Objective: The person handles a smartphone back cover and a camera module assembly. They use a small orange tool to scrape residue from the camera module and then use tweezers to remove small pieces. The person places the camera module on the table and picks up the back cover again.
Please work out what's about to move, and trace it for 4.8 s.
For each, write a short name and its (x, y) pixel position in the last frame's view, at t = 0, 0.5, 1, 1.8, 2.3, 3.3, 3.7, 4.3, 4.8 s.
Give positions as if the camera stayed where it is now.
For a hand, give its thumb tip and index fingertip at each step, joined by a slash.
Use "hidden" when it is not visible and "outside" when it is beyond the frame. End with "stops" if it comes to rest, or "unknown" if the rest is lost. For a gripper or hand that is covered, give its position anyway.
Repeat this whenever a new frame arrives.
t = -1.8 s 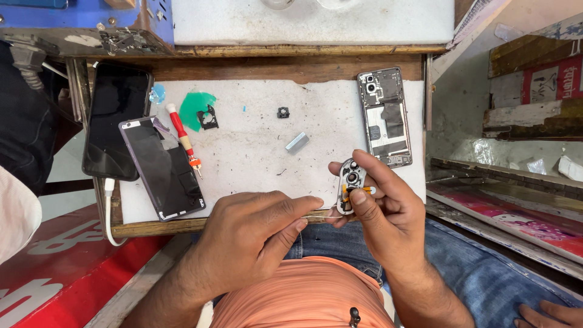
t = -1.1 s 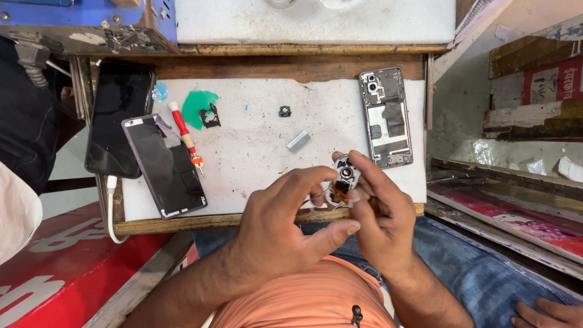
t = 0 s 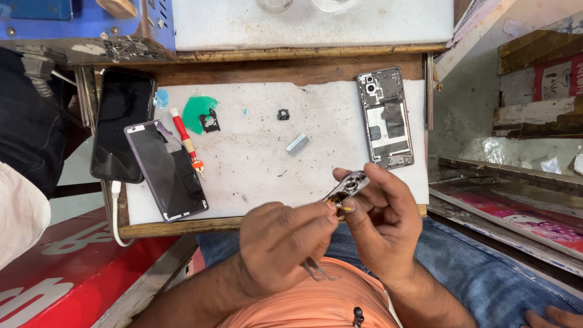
oval camera module with orange flex cable: (346, 189) (347, 199) (339, 195) (336, 200) (340, 199) (316, 174) (317, 173) (319, 188) (305, 199)
curved metal tweezers: (312, 267) (319, 282) (284, 252) (267, 219) (249, 185) (216, 123) stops
left hand: (329, 231)/(328, 217) (338, 241)/(338, 231) (321, 222)/(311, 211) (306, 211)/(300, 196) (246, 161)/(246, 138) (319, 195)/(323, 161) (320, 190)/(322, 159) (320, 207)/(324, 175) (293, 207)/(320, 190)
right hand: (350, 204)/(369, 168) (351, 211)/(370, 179) (349, 207)/(364, 164) (348, 211)/(356, 170) (348, 207)/(358, 170) (342, 182)/(342, 166) (331, 187)/(330, 176) (335, 193)/(337, 192) (387, 178)/(379, 185)

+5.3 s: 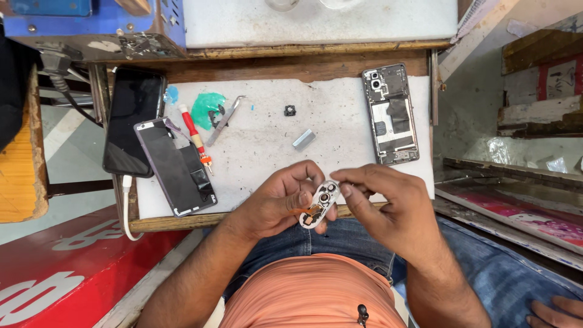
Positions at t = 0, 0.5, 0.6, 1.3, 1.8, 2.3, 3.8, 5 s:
oval camera module with orange flex cable: (319, 204) (316, 206) (315, 205) (317, 168) (317, 165) (318, 166) (334, 106) (334, 106)
left hand: (305, 193)/(323, 190) (307, 192)/(319, 194) (305, 190)/(319, 194) (316, 174)/(325, 168) (321, 171)/(320, 171) (324, 172)/(321, 172) outside outside
right hand: (345, 191)/(339, 173) (378, 172)/(366, 173) (369, 170)/(364, 169) (342, 171)/(337, 160) (338, 167)/(333, 160) (338, 169)/(332, 161) (377, 157)/(369, 148) (320, 175)/(313, 167)

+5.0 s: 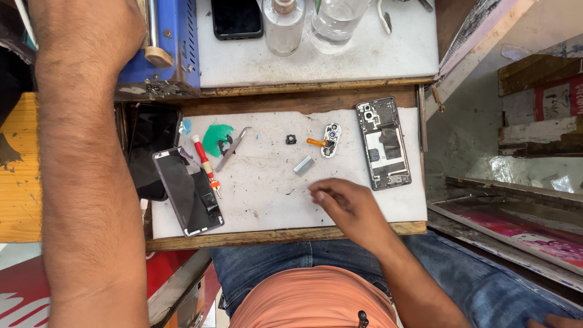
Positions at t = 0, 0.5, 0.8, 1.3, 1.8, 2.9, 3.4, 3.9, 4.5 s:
purple phone back cover with orange sticker: hidden hidden hidden (293, 190) (312, 204) (322, 172) (316, 176) (322, 177) (323, 181)
left hand: outside/(111, 10) (127, 2)/(118, 6) unknown
right hand: (321, 197)/(314, 189) (358, 194)/(349, 187) (359, 195)/(351, 190) (356, 196)/(358, 171) (349, 170)/(353, 147) (361, 175)/(357, 155) (350, 173)/(351, 162) (354, 172)/(351, 161) (346, 179)/(349, 152)

